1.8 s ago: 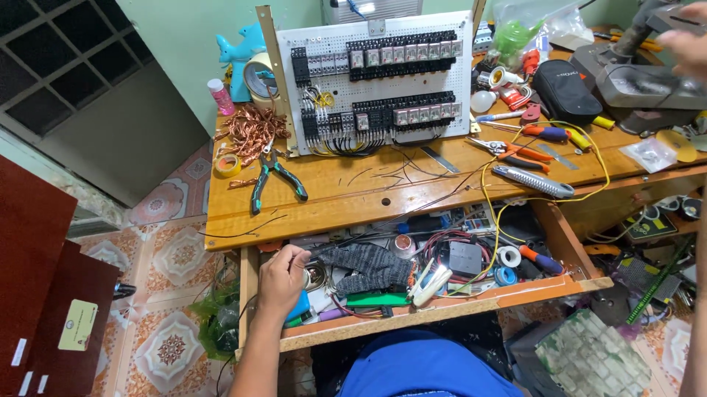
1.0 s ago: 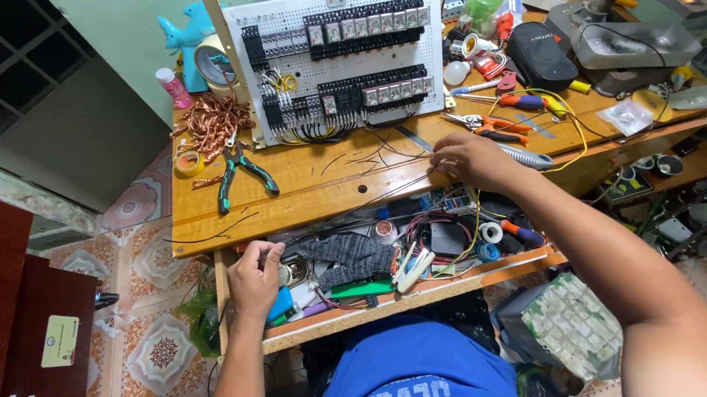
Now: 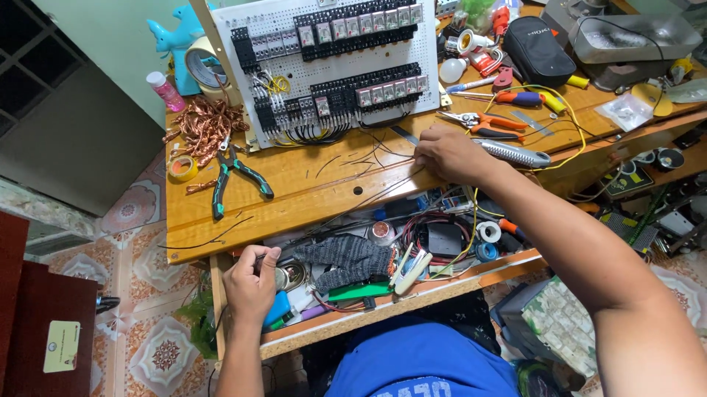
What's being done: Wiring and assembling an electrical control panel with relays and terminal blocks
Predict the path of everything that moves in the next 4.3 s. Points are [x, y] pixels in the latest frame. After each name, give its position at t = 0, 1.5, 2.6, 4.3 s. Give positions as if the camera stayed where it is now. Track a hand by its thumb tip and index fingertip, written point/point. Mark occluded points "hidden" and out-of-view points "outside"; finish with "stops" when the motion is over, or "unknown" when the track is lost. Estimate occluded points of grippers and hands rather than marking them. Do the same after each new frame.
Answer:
long thin black wire: [365, 202] [350, 209] [416, 112] [398, 193]
left hand: [274, 248]/[272, 256] [275, 249]/[271, 259] [415, 126]/[424, 136] [362, 187]/[338, 205]
right hand: [416, 162]/[424, 158] [410, 180]/[419, 191] [405, 74]/[402, 70] [421, 170]/[431, 171]

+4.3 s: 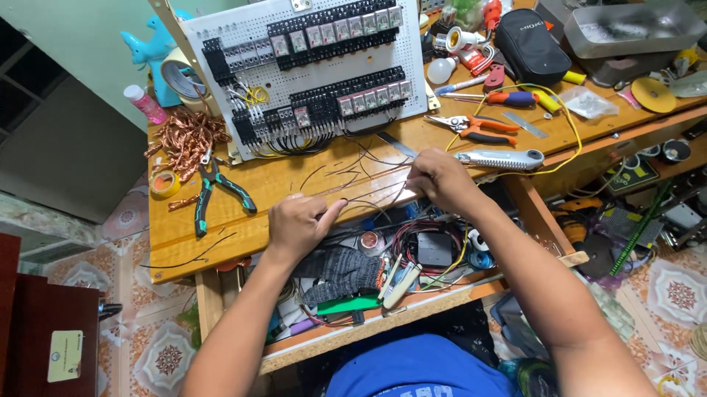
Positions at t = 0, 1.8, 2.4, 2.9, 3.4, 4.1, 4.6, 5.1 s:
long thin black wire: [381, 208] [359, 211] [373, 203] [379, 201] [378, 204] [334, 212] [333, 199] [337, 198]
bare utility knife blade: [397, 144] [397, 144] [397, 144] [397, 144] [387, 139] [387, 126] [433, 152] [434, 182]
left hand: [342, 205]/[317, 224] outside [73, 175]/[45, 167] [298, 273]/[295, 254] [329, 248]/[325, 243] [258, 245]/[261, 242] [245, 226]/[242, 227] [252, 220]/[246, 221]
right hand: [406, 182]/[416, 183] [400, 176]/[404, 175] [398, 180]/[403, 178] [398, 152]/[402, 140] [393, 151]/[395, 138] [398, 139]/[399, 130] [438, 168]/[440, 153] [438, 195]/[439, 174]

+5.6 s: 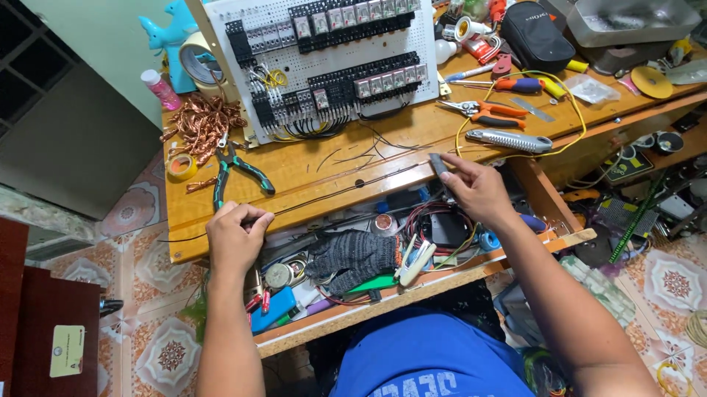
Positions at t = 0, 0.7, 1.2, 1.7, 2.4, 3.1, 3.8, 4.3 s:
bare utility knife blade: [440, 168] [423, 170] [421, 170] [421, 171] [419, 168] [420, 158] [416, 164] [403, 168]
right hand: [446, 177]/[442, 155] [426, 180]/[421, 160] [422, 181]/[419, 161] [421, 181]/[419, 162] [421, 177]/[418, 159] [424, 165]/[424, 147] [422, 171]/[422, 155] [408, 177]/[409, 160]

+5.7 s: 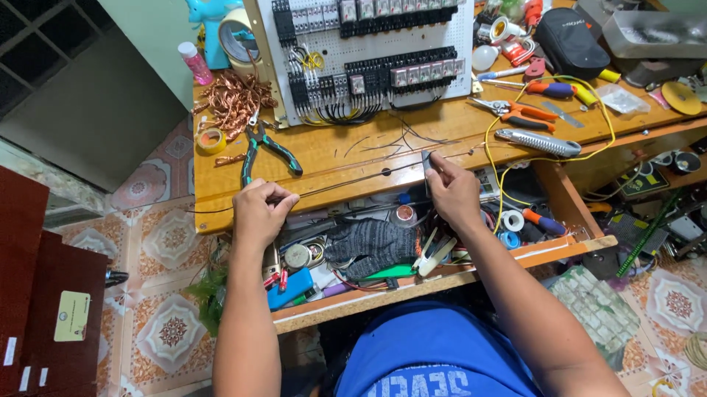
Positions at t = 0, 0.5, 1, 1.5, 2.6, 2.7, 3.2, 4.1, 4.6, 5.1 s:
bare utility knife blade: [426, 163] [427, 167] [425, 170] [429, 165] [418, 169] [404, 174] [419, 167] [418, 168] [409, 169] [410, 172]
right hand: [429, 173]/[431, 155] [425, 178]/[429, 159] [425, 181]/[428, 164] [431, 175]/[437, 166] [419, 181]/[420, 178] [400, 190]/[403, 187] [423, 176]/[426, 160] [418, 179]/[420, 163] [408, 182]/[411, 165] [410, 185]/[414, 170]

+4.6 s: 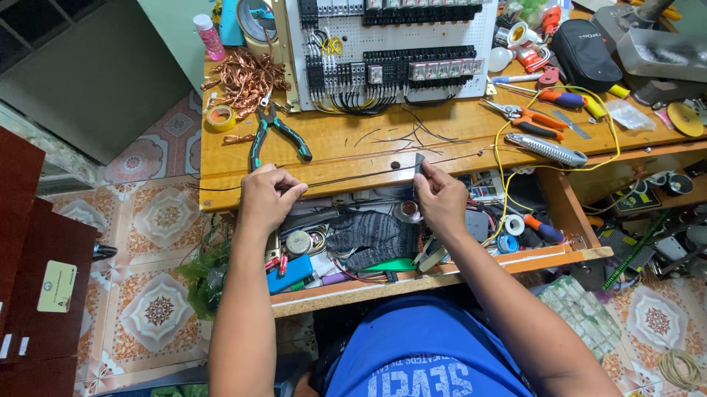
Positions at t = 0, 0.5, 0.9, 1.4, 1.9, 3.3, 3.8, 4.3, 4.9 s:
long thin black wire: [384, 172] [387, 173] [361, 175] [382, 170] [379, 171] [375, 176] stops
bare utility knife blade: [419, 165] [418, 169] [374, 177] [450, 141] [423, 169] [350, 188] [411, 172] [411, 174] [404, 174]
left hand: [303, 187]/[298, 185] [303, 188]/[298, 186] [302, 187]/[297, 185] [301, 185]/[296, 181] [295, 185]/[301, 182] [284, 186]/[304, 189] stops
right hand: [416, 178]/[420, 162] [418, 181]/[422, 167] [376, 192]/[378, 174] [453, 149]/[456, 136] [426, 183]/[430, 164] [352, 199]/[355, 182] [410, 186]/[414, 167] [412, 185]/[416, 168] [405, 185]/[410, 168]

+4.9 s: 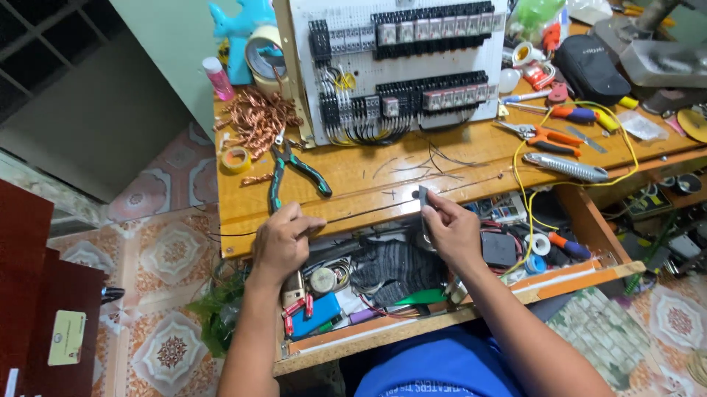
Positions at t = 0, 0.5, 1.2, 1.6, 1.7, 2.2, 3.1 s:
long thin black wire: [395, 205] [397, 205] [397, 201] [398, 203] [398, 200] [394, 202] [369, 212]
bare utility knife blade: [423, 197] [424, 198] [430, 193] [382, 216] [373, 210] [443, 170] [386, 180]
right hand: [426, 209]/[429, 191] [424, 213]/[427, 198] [427, 204]/[428, 189] [386, 225]/[388, 210] [375, 222]/[376, 205] [445, 184]/[452, 165] [395, 181]/[393, 188]

